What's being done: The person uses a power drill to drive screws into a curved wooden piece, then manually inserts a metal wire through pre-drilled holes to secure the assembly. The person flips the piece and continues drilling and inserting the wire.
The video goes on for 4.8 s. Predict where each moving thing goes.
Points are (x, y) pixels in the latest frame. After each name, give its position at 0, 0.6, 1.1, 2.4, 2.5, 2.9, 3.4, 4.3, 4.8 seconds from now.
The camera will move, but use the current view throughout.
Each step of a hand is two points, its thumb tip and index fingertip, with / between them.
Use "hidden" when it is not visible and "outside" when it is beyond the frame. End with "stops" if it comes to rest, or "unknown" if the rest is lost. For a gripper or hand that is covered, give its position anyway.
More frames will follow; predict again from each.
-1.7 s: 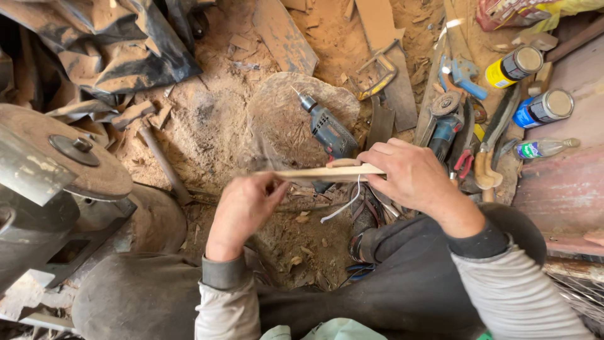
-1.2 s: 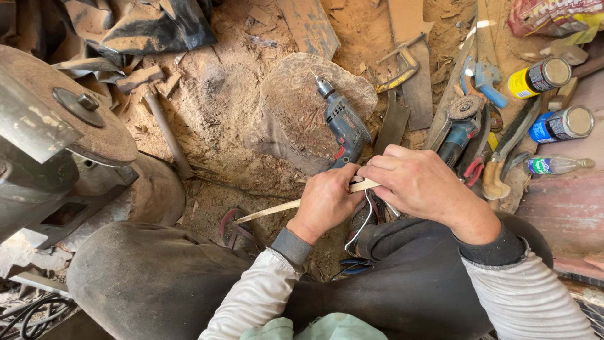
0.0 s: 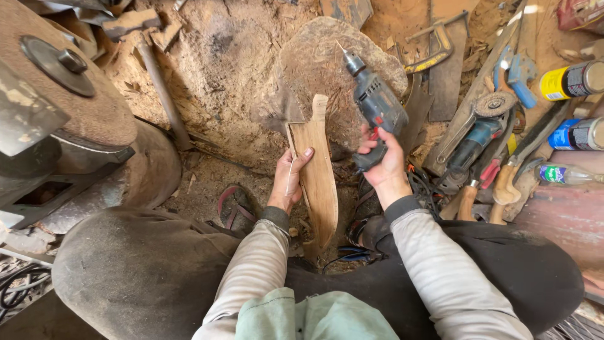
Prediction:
curved wooden sheath with plate and wire: (315, 175) (301, 181) (278, 146) (285, 131) (281, 134) (307, 176) (331, 230) (357, 221) (340, 206)
dark blue power drill: (377, 106) (453, 140) (480, 141) (433, 53) (423, 51) (380, 105) (384, 110) stops
left hand: (310, 151)/(310, 145) (311, 158)/(308, 153) (312, 131)/(307, 121) (289, 107)/(295, 113) (287, 108)/(302, 114) (330, 144)/(351, 156) (351, 181)/(395, 218) (364, 207)/(365, 197) (342, 171)/(340, 164)
right hand: (383, 127)/(377, 123) (484, 190)/(492, 165) (505, 190)/(509, 177) (448, 85)/(433, 80) (430, 87)/(418, 85) (382, 128)/(374, 129) (435, 155)/(392, 123) (379, 212)/(381, 167) (364, 198)/(357, 172)

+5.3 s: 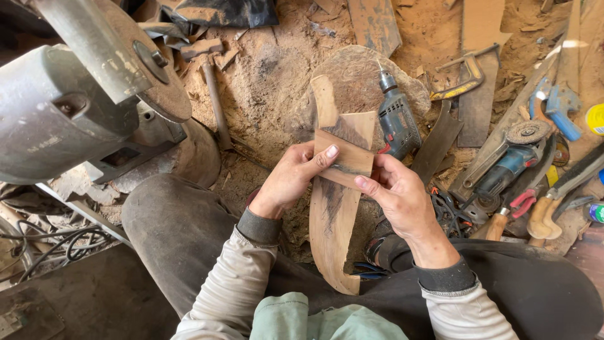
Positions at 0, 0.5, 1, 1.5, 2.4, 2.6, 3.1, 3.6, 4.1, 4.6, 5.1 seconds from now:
curved wooden sheath with plate and wire: (337, 187) (361, 150) (302, 145) (300, 120) (278, 119) (287, 124) (280, 120) (287, 120) stops
dark blue power drill: (397, 121) (397, 121) (397, 121) (397, 121) (397, 121) (397, 121) (386, 113) (358, 123) (317, 130) stops
left hand: (333, 150)/(345, 152) (357, 174)/(351, 150) (348, 161)/(346, 141) (355, 161)/(360, 122) (331, 136)/(332, 151) (328, 139)/(332, 149) (319, 131)/(325, 138) (326, 132)/(330, 138) (327, 132)/(332, 138) (327, 132)/(332, 139) (327, 132)/(330, 143)
right hand: (360, 180)/(358, 160) (365, 167)/(369, 145) (385, 154)/(375, 152) (387, 146)/(382, 144) (367, 158)/(364, 155) (387, 160)/(386, 170) (407, 134)/(400, 135) (432, 172)/(432, 165) (391, 171)/(395, 169) stops

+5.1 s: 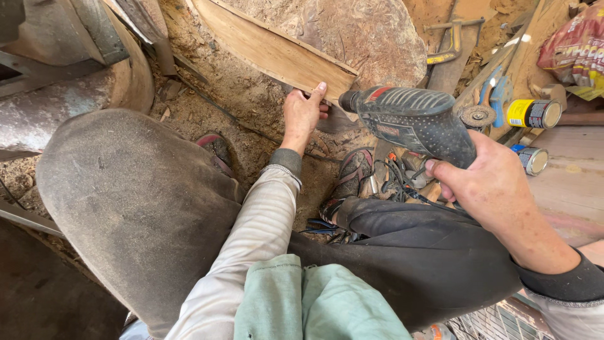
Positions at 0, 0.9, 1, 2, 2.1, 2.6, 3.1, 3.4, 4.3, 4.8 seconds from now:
dark blue power drill: (413, 120) (412, 115) (415, 113) (443, 123) (451, 125) (457, 129) (455, 131) (452, 131) (461, 131) (466, 129)

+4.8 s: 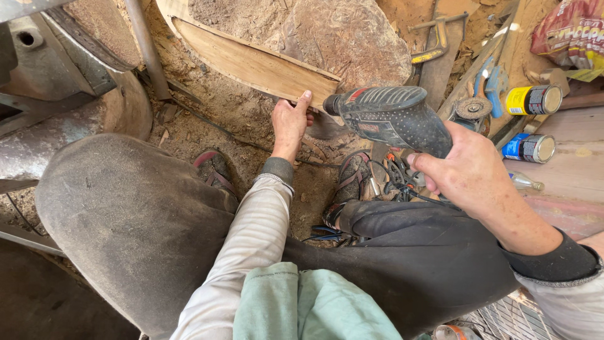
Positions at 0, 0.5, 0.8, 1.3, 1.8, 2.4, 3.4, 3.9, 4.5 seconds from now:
dark blue power drill: (393, 116) (389, 113) (388, 113) (390, 105) (379, 100) (370, 101) (369, 101) (377, 103) (454, 110)
right hand: (412, 159)/(418, 155) (408, 152)/(417, 138) (406, 152)/(414, 138) (407, 142)/(418, 131) (402, 135)/(416, 128) (396, 135)/(409, 128) (394, 137)/(405, 130) (397, 139)/(409, 133) (458, 156)/(459, 136)

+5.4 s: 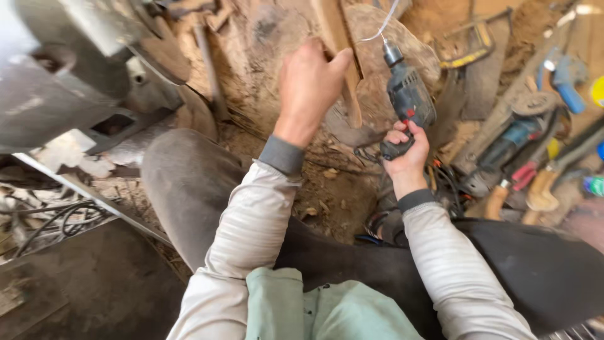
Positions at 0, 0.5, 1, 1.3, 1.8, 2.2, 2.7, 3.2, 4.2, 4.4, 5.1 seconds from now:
curved wooden sheath with plate and wire: (338, 45) (330, 44) outside (339, 31) (359, 29) (347, 26) (350, 24) (438, 19) (428, 85) (432, 81) (343, 79)
dark blue power drill: (410, 96) (391, 101) (393, 96) stops
left hand: (347, 49)/(329, 57) (333, 30)/(314, 43) (325, 38)/(322, 42) (357, 87)/(351, 95) (362, 88)/(342, 95) (354, 90)/(358, 77) (352, 96)/(353, 73) (371, 124)/(371, 89) (357, 137)/(371, 96) (379, 162)/(366, 133) (315, 95)/(318, 102)
right hand: (413, 119)/(407, 121) (390, 121)/(385, 121) (417, 103)/(428, 104) (355, 149)/(396, 92) (372, 123)/(370, 113) (374, 129)/(364, 109) (375, 129)/(357, 115) (383, 117)/(381, 88) (390, 102)/(382, 104) (401, 98)/(393, 99) (380, 121)/(381, 131)

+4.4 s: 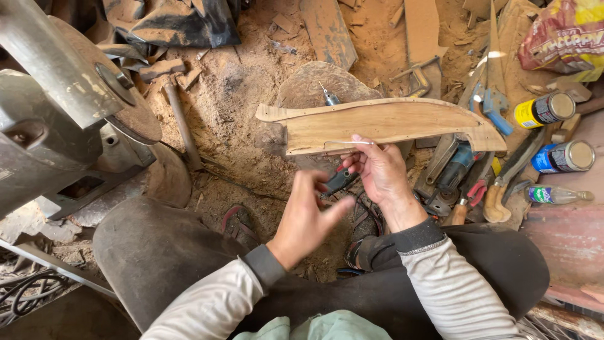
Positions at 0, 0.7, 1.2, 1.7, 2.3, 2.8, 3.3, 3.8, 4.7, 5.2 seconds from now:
curved wooden sheath with plate and wire: (379, 124) (306, 125) (294, 125) (308, 130) (306, 138) (301, 138) stops
dark blue power drill: (338, 142) (338, 142) (340, 135) (417, 156) (336, 149) (306, 144) (300, 145) stops
left hand: (345, 197)/(330, 173) (283, 140)/(286, 146) (273, 138)/(271, 139) (288, 138)/(290, 144) (300, 144)/(298, 147) stops
right hand: (356, 139)/(350, 140) (344, 159)/(347, 167) (361, 155)/(351, 154) (435, 178)/(434, 171) (400, 179)/(398, 166) (370, 173)/(373, 160) (364, 176)/(367, 163) stops

